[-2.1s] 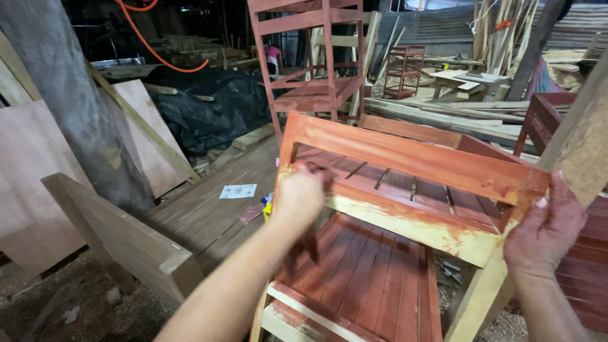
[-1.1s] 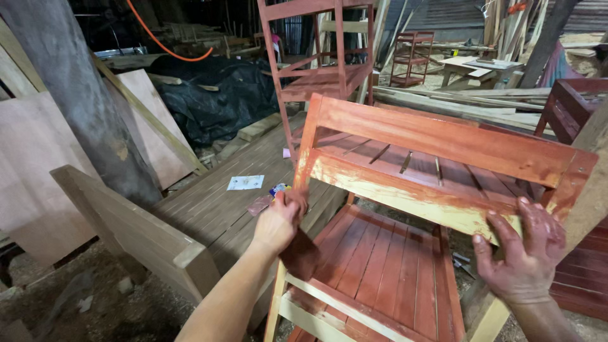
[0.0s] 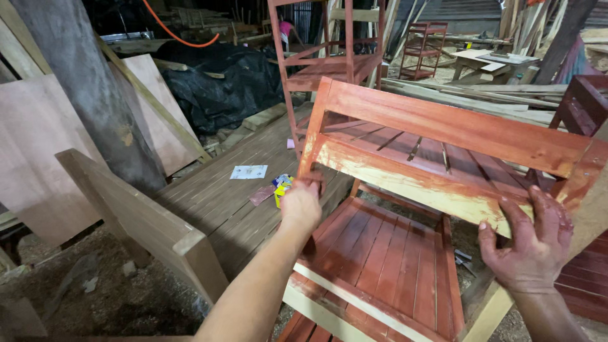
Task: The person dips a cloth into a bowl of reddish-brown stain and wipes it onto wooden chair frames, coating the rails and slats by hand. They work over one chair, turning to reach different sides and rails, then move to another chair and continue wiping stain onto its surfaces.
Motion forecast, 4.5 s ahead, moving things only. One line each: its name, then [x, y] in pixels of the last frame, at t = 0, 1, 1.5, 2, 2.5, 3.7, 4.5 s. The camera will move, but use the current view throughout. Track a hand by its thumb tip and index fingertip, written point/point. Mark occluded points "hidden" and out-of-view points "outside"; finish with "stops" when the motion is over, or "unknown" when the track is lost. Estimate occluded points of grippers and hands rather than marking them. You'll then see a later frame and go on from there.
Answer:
reddish-brown stained cloth: [313, 195] [312, 188] [311, 189] [307, 240] [299, 260] [295, 279] [301, 273]
left hand: [311, 200]/[310, 194] [313, 189]/[310, 183] [308, 193]/[307, 185] [303, 227]/[306, 219] [298, 254]/[296, 251] [293, 267]/[293, 266] [310, 268]/[299, 259]
right hand: [487, 222]/[506, 205] [484, 221]/[502, 204] [495, 221]/[510, 208] [497, 221]/[515, 207] [497, 222]/[514, 210] [502, 223]/[517, 209] [502, 221]/[516, 209]

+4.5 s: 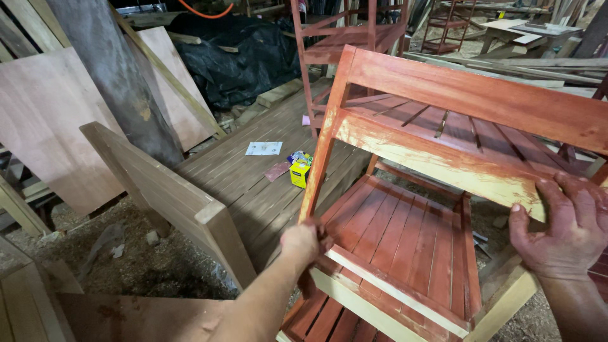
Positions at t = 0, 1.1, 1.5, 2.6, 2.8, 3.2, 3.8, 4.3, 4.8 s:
reddish-brown stained cloth: [315, 249] [321, 260] [324, 257] [414, 300] [425, 305] [369, 272] [311, 264] [377, 312] [443, 305]
left hand: [324, 244]/[314, 236] [318, 256]/[307, 239] [314, 245]/[310, 235] [412, 312]/[405, 304] [425, 320]/[421, 311] [364, 282]/[362, 276] [328, 253]/[325, 249] [382, 281]/[378, 277] [446, 330]/[440, 321]
right hand: [527, 206]/[544, 193] [522, 204]/[540, 190] [521, 199]/[537, 183] [500, 193]/[518, 174] [502, 193]/[520, 171] [506, 195]/[525, 175] [506, 197]/[526, 174] [501, 190]/[519, 167] [501, 188]/[518, 166]

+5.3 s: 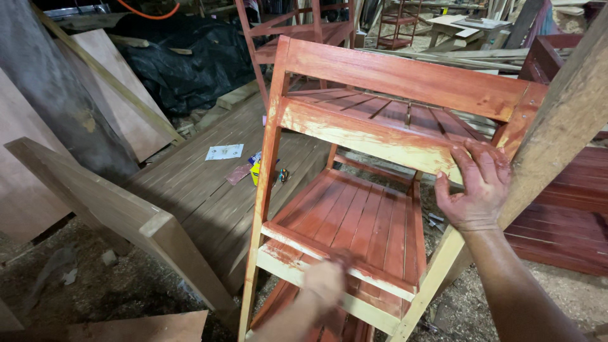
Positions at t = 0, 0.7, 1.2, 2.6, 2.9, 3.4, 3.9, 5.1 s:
reddish-brown stained cloth: [340, 280] [317, 287] [399, 291] [407, 263] [406, 267] [422, 225] [418, 223] [426, 234]
left hand: [337, 280]/[334, 278] [318, 263]/[315, 259] [407, 301]/[399, 298] [423, 226]/[421, 209] [436, 271]/[428, 259] [474, 218]/[475, 206] [454, 218]/[464, 203] [438, 241]/[441, 237]
right hand: [444, 173]/[454, 149] [444, 171]/[451, 147] [439, 175]/[447, 149] [439, 179]/[438, 162] [446, 176]/[441, 160] [481, 169]/[474, 140] [476, 170]/[465, 146] [468, 168]/[455, 146]

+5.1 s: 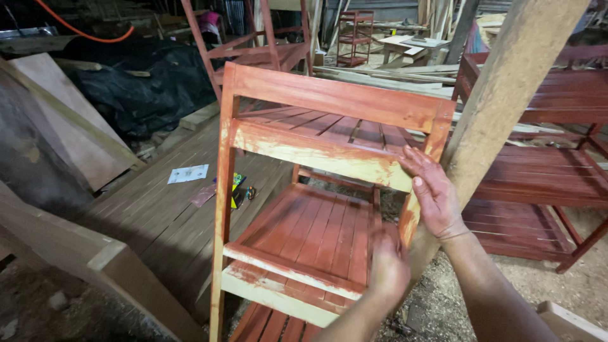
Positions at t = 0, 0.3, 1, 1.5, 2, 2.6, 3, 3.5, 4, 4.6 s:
reddish-brown stained cloth: [388, 242] [384, 244] [381, 266] [375, 296] [334, 238] [341, 306] [351, 328] [374, 330] [372, 328] [373, 319]
left hand: [399, 247]/[401, 243] [396, 254]/[400, 248] [391, 263]/[389, 263] [382, 281]/[381, 279] [332, 209]/[329, 197] [354, 327]/[358, 323] [376, 339]/[370, 330] [376, 331]/[374, 327] [382, 325]/[379, 326] [379, 332]/[375, 324]
right hand: [414, 178]/[402, 158] [411, 178]/[400, 158] [406, 179]/[397, 161] [401, 183]/[394, 170] [406, 180]/[399, 168] [411, 178]/[403, 168] [405, 180]/[400, 168] [400, 185]/[395, 172] [381, 255]/[375, 233] [378, 248]/[373, 230]

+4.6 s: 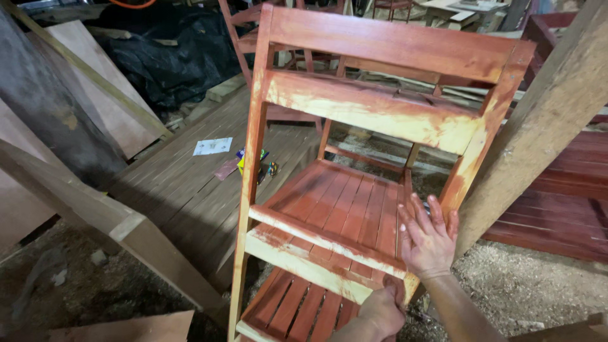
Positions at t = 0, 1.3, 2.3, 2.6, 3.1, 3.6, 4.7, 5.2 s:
reddish-brown stained cloth: [392, 293] [356, 280] [379, 285] [344, 267] [352, 298] [335, 279] [275, 265] [287, 235]
partly stained slatted wooden chair frame: [351, 184] [344, 182] [350, 184] [352, 184] [356, 185] [360, 186] [365, 183] [365, 180]
left hand: [398, 305]/[394, 297] [365, 290]/[359, 291] [380, 300]/[374, 297] [345, 279]/[343, 279] [349, 279]/[346, 273] [359, 278]/[359, 271] [302, 249]/[301, 252] [294, 240]/[293, 238]
right hand: [404, 224]/[400, 205] [397, 218]/[393, 201] [413, 223]/[406, 207] [415, 225]/[409, 207] [420, 224]/[416, 209] [427, 226]/[421, 210] [437, 222]/[436, 213] [442, 216]/[440, 214]

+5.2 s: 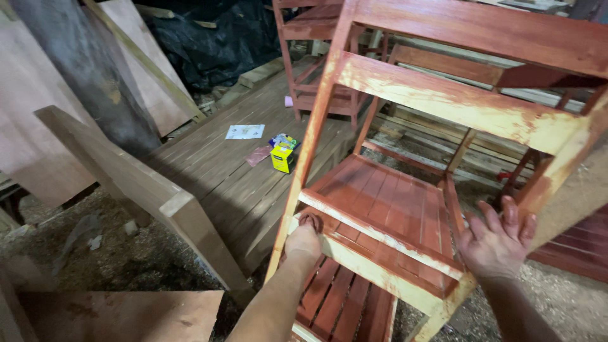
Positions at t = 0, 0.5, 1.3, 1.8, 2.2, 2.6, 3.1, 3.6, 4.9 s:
reddish-brown stained cloth: [308, 226] [345, 241] [292, 229] [336, 235] [357, 253] [298, 232] [304, 228] [326, 235] [327, 260]
left hand: [315, 232]/[313, 229] [350, 250]/[346, 245] [308, 219]/[307, 216] [343, 244]/[334, 236] [358, 263]/[356, 245] [314, 224]/[309, 226] [316, 226]/[312, 218] [332, 238]/[331, 238] [353, 261]/[345, 251]
right hand: [474, 224]/[472, 221] [451, 221]/[457, 200] [426, 241]/[438, 219] [423, 246]/[437, 227] [425, 244]/[439, 223] [430, 249]/[444, 229] [433, 247]/[448, 235] [412, 240]/[428, 227] [415, 249]/[431, 236]

